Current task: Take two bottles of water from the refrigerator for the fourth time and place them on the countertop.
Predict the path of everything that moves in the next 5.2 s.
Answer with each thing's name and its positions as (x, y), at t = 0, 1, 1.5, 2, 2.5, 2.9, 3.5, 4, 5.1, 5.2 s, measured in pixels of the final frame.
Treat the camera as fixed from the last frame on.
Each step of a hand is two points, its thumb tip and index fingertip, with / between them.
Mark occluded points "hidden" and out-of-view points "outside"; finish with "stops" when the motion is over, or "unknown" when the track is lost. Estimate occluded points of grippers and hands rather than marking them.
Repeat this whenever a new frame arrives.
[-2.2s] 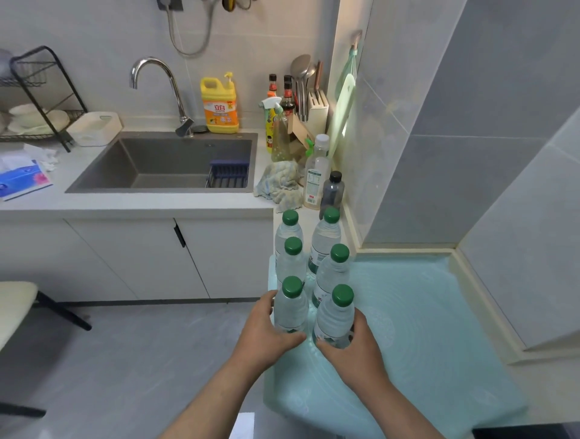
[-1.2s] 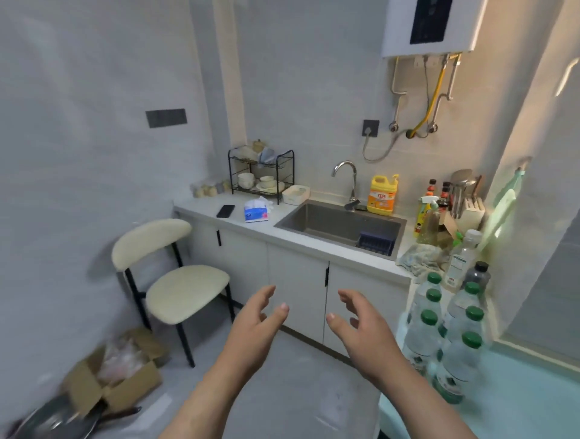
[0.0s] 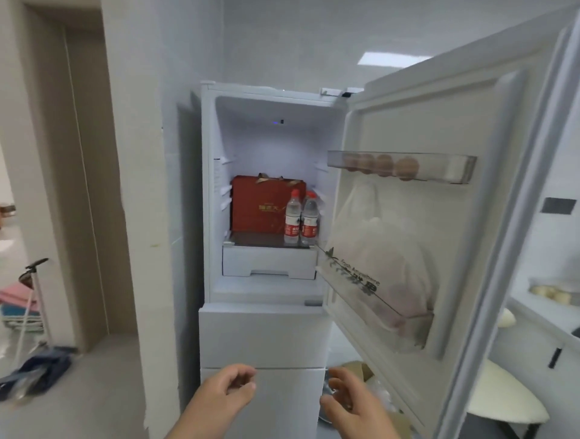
red-capped water bottle: (293, 218) (293, 218) (293, 218) (293, 220) (273, 218) (272, 219) (271, 226) (308, 261) outside outside
red-capped water bottle: (310, 219) (310, 219) (310, 219) (308, 218) (315, 220) (301, 222) (291, 233) (336, 288) hidden hidden
left hand: (253, 390)/(257, 381) (260, 258)/(261, 256) (289, 222)/(280, 216) (294, 223)/(289, 219) (275, 223)/(268, 218) (275, 223)/(268, 217) (273, 236)/(269, 223) (309, 280)/(311, 263) outside unknown
right hand: (316, 397)/(321, 372) (282, 257)/(287, 250) (290, 233)/(301, 225) (295, 226)/(299, 217) (297, 222)/(309, 225) (287, 222)/(298, 219) (277, 235)/(287, 231) (318, 294)/(336, 291) unknown

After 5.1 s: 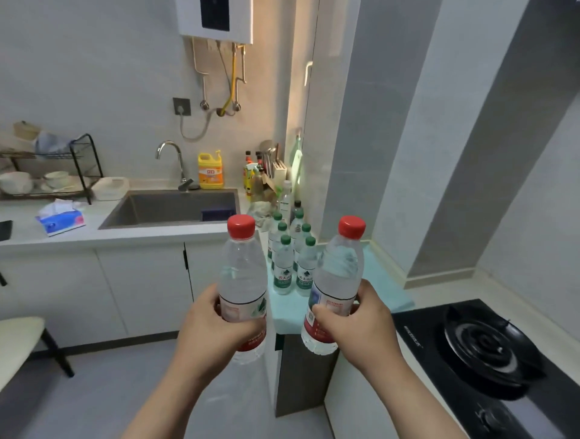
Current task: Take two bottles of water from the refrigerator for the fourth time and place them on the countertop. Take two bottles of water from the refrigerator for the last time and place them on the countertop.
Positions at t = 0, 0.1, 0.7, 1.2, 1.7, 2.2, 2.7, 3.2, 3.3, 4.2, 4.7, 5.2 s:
red-capped water bottle: (243, 290) (253, 274) (285, 264) (286, 279) stops
red-capped water bottle: (335, 285) (334, 274) (331, 268) (314, 275) stops
left hand: (267, 326)/(249, 291) (274, 305)/(256, 276) (298, 281)/(287, 268) (298, 285)/(290, 279) (294, 277)/(268, 264) (219, 239)/(187, 232) outside unknown
right hand: (316, 310)/(333, 290) (317, 297)/(334, 279) (319, 278)/(331, 271) (307, 286)/(313, 279) (324, 259)/(325, 241) (247, 213)/(244, 201) outside unknown

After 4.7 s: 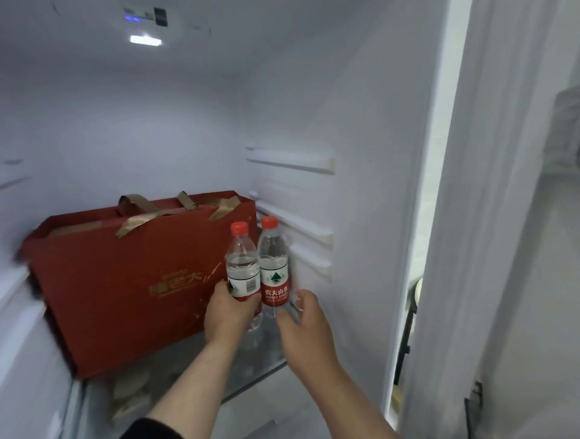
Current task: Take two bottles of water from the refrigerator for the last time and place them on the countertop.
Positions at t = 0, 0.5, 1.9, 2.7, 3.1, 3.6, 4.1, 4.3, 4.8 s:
red-capped water bottle: (243, 274) (176, 319) outside hidden hidden hidden hidden hidden hidden
red-capped water bottle: (273, 268) (273, 260) outside hidden hidden hidden hidden hidden hidden
left hand: (262, 295)/(239, 288) (198, 332)/(171, 332) unknown
right hand: (279, 305)/(289, 291) (251, 278)/(277, 273) unknown

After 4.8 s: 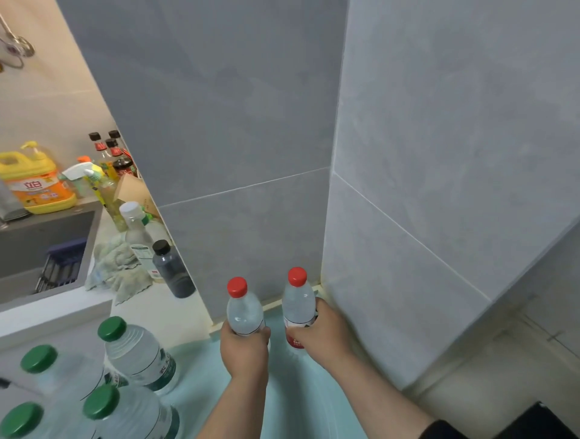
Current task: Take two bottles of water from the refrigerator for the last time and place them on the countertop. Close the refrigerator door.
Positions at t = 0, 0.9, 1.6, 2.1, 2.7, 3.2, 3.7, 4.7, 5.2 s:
red-capped water bottle: (245, 314) (255, 340) (255, 340) hidden hidden hidden hidden hidden hidden
red-capped water bottle: (299, 309) (305, 334) (305, 334) hidden hidden hidden hidden hidden hidden
left hand: (265, 335)/(254, 328) (231, 289)/(185, 264) unknown
right hand: (292, 327)/(300, 320) (265, 293)/(294, 251) unknown

